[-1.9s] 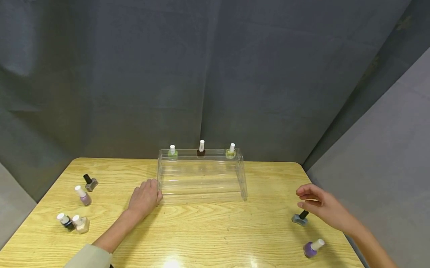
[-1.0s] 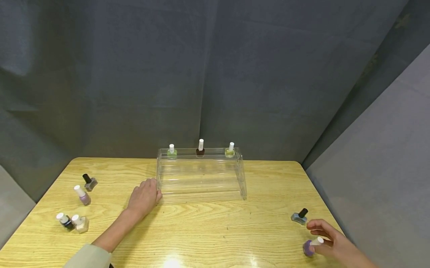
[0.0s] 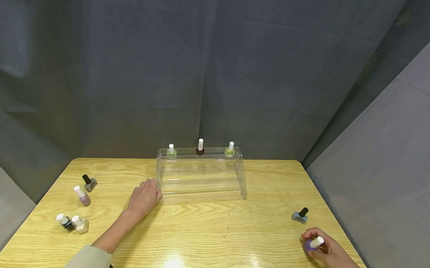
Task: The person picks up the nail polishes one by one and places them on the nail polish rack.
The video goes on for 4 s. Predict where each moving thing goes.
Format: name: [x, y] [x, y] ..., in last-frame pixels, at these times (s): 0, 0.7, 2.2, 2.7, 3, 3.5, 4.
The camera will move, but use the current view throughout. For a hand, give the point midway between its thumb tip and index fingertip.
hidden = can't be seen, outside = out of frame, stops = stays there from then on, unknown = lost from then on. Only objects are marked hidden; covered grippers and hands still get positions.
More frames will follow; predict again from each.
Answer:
purple nail polish bottle with white cap: [312, 245] [311, 243] [282, 198] [263, 179] [247, 175] [223, 168] hidden
right hand: [309, 239] [312, 239] [287, 193] [268, 176] [253, 171] [228, 164] unknown

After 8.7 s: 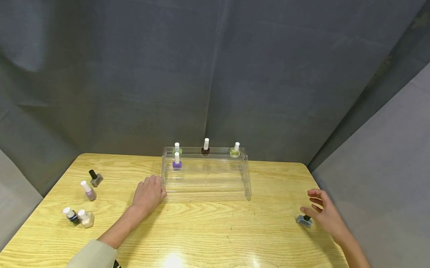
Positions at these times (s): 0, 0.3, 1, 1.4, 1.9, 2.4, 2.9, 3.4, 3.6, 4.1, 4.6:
blue nail polish bottle with black cap: [305, 220] [305, 220] [304, 217] [305, 214] [298, 200] [274, 181] [250, 172] [231, 165] [224, 163] [212, 160] hidden
right hand: [308, 197] [308, 205] [307, 211] [307, 208] [299, 196] [275, 178] [252, 169] [233, 164] [226, 162] [215, 158] unknown

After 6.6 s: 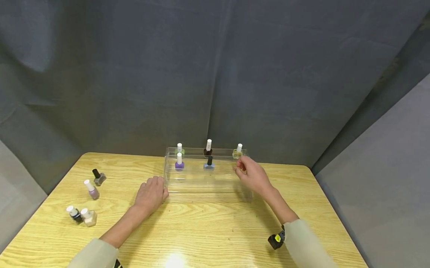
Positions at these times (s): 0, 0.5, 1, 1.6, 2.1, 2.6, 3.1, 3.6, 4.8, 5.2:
cream nail polish bottle with white cap: [89, 217] [89, 217] [89, 217] [89, 217] [89, 217] [89, 217] [89, 217] [89, 217] [112, 212] [127, 204]
left hand: [171, 187] [171, 188] [171, 188] [171, 187] [161, 188] [108, 201] [99, 207] [102, 208] [119, 206] [136, 198]
right hand: [242, 168] [257, 185] [256, 191] stops

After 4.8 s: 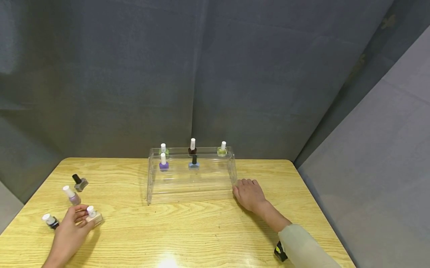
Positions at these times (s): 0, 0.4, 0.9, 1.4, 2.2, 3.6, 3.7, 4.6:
cream nail polish bottle with white cap: [94, 217] [110, 207] [132, 194] [149, 184] [178, 175] [221, 162] [222, 161] [224, 158]
left hand: [101, 210] [119, 201] [141, 191] [157, 182] [185, 174] [227, 160] [228, 159] [230, 156]

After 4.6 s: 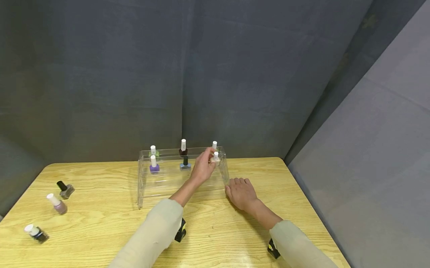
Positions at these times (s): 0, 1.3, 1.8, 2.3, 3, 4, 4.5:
left hand: [221, 156] [221, 159] [204, 167] [165, 184] [80, 208] [48, 224] [52, 225]

